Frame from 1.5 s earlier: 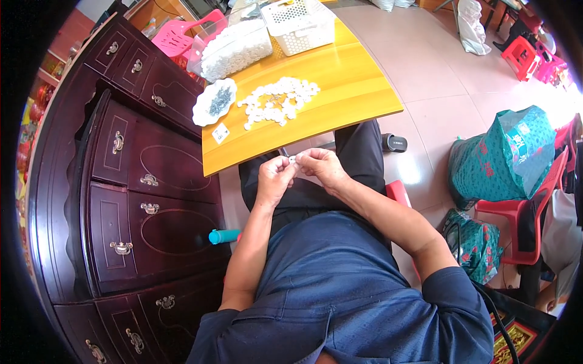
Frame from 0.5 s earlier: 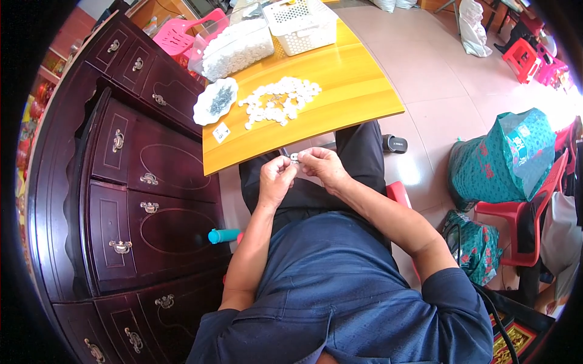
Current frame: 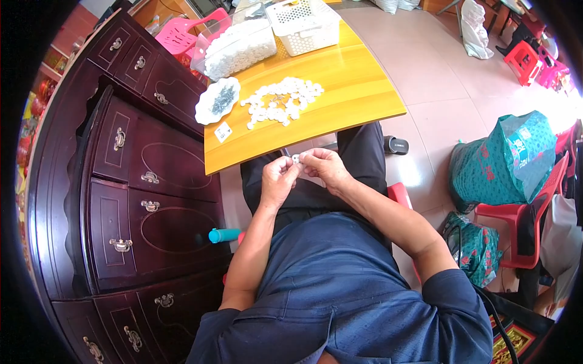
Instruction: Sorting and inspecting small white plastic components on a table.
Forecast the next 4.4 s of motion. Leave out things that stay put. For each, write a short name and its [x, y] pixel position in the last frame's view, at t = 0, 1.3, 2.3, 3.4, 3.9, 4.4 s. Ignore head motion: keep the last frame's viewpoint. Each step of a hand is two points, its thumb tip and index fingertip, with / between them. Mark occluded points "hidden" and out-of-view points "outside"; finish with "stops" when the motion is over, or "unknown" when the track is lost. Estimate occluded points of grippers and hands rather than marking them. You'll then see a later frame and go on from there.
white plastic cord stopper: [296, 158] [296, 161] [303, 157] [348, 96] [359, 94] [370, 92]
left hand: [300, 164]/[298, 171] [299, 167]/[298, 155] [304, 160]/[305, 152] unknown
right hand: [301, 156]/[300, 159] [301, 157]/[301, 163] [307, 156]/[307, 162] [352, 96]/[357, 98] [372, 95]/[374, 92] [298, 123]/[291, 109]

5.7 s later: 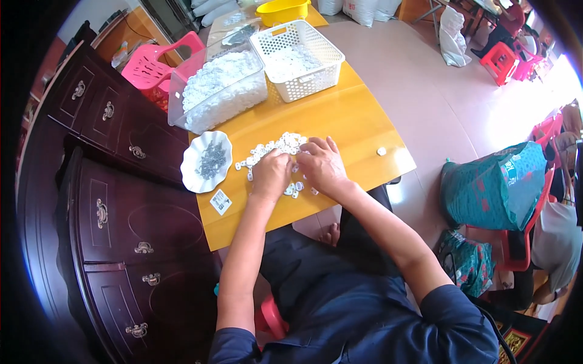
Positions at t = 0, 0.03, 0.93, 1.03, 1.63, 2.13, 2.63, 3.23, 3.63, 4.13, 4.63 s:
small white plastic plunger: hidden hidden hidden hidden [307, 176] [337, 206] [337, 209] [336, 211] [339, 206] [343, 200] hidden
left hand: [290, 162]/[288, 162] [289, 162]/[287, 162] [278, 180]/[276, 177] [279, 185]/[279, 181] [290, 196]/[290, 194] [330, 207]/[329, 201] [330, 208]/[330, 201] [331, 210]/[333, 202] [316, 204]/[318, 193] [316, 187]/[313, 184] [310, 185]/[310, 181]
right hand: [303, 167]/[300, 161] [304, 168]/[301, 161] [300, 167]/[299, 164] [296, 168]/[297, 167] [309, 180]/[311, 178] [340, 205]/[337, 203] [340, 208]/[337, 204] [338, 211]/[337, 209] [342, 205]/[340, 202] [346, 198]/[344, 195] unknown

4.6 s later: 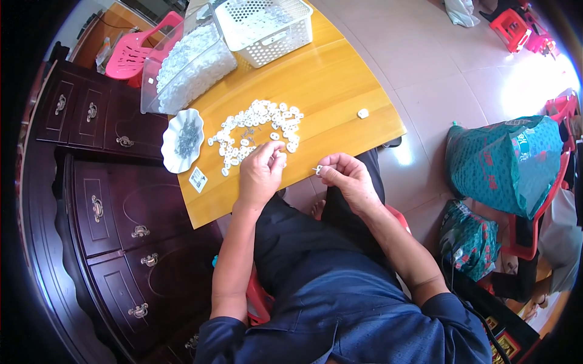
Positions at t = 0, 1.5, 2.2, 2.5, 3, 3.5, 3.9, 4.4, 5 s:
white plastic cord stopper: hidden [303, 174] [307, 176] [308, 177] [314, 174] stops
left hand: [283, 156]/[282, 151] [308, 181]/[305, 166] [308, 183]/[308, 169] [309, 184]/[310, 171] [324, 186]/[314, 160] [318, 179]/[315, 164] [319, 179]/[318, 166] stops

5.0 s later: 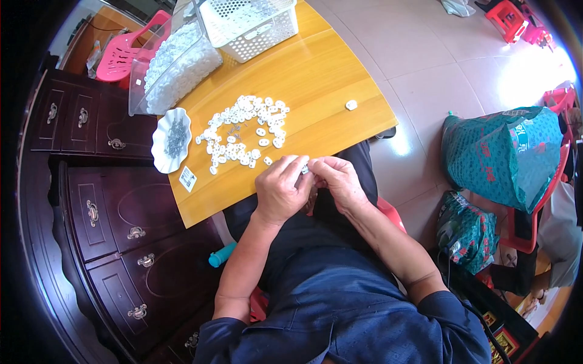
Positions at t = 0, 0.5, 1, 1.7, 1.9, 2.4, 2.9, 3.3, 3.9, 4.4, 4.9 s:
white plastic cord stopper: [305, 169] [305, 168] [308, 162] [325, 119] [334, 103] stops
left hand: [308, 170]/[306, 158] [307, 169]/[306, 158] [310, 166]/[308, 155] [296, 141]/[295, 129] [247, 140]/[246, 138] [244, 127]/[244, 125] [246, 123]/[243, 123] [251, 146]/[249, 148] [271, 169]/[270, 167] [272, 166]/[270, 165] [280, 168]/[280, 167]
right hand: [312, 162]/[308, 171] [312, 163]/[308, 171] [315, 156]/[310, 164] [336, 144]/[328, 150] [330, 147]/[323, 153] [320, 151]/[315, 159] [320, 152]/[314, 160] [319, 153]/[312, 162] [314, 157]/[309, 166] [311, 160]/[307, 168] [307, 164]/[303, 175]

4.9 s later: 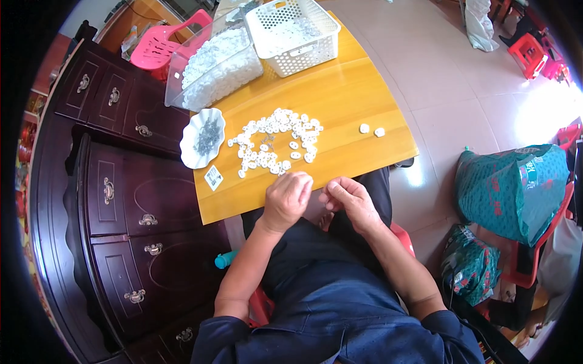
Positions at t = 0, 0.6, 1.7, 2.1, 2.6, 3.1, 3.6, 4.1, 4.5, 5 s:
left hand: [307, 181]/[308, 180] [323, 199]/[327, 196] [315, 187]/[316, 174] [316, 186]/[315, 170] [316, 187]/[316, 170] [318, 188]/[320, 173] [317, 189]/[318, 171] [304, 161]/[307, 154] [307, 160]/[304, 160] [314, 184]/[315, 171]
right hand: [333, 181]/[327, 191] [330, 185]/[323, 199] [329, 187]/[326, 184] [328, 188]/[325, 185] [327, 188]/[325, 185] [327, 191]/[326, 188] [328, 189]/[326, 188] [336, 180]/[332, 175] [334, 182]/[331, 178] [333, 183]/[329, 181]

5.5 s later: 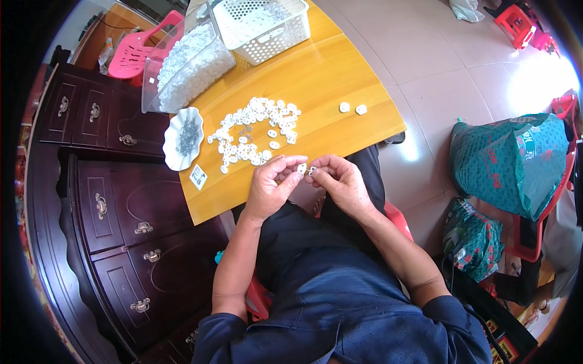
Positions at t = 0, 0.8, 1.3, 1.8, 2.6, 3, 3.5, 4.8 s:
white plastic cord stopper: [302, 168] [312, 167] [317, 169] [316, 168] [309, 153] [336, 117] stops
left hand: [299, 174]/[304, 161] [318, 181]/[315, 156] [319, 173]/[317, 158] [318, 171]/[319, 159] [311, 157]/[310, 151] [275, 139]/[275, 137] [253, 140]/[250, 144] [303, 188]/[300, 188]
right hand: [314, 170]/[311, 168] [315, 168]/[312, 169] [325, 159]/[318, 165] [324, 161]/[318, 168] [339, 149]/[335, 152] [339, 148]/[335, 153] [333, 152]/[331, 158] [312, 181]/[308, 188]

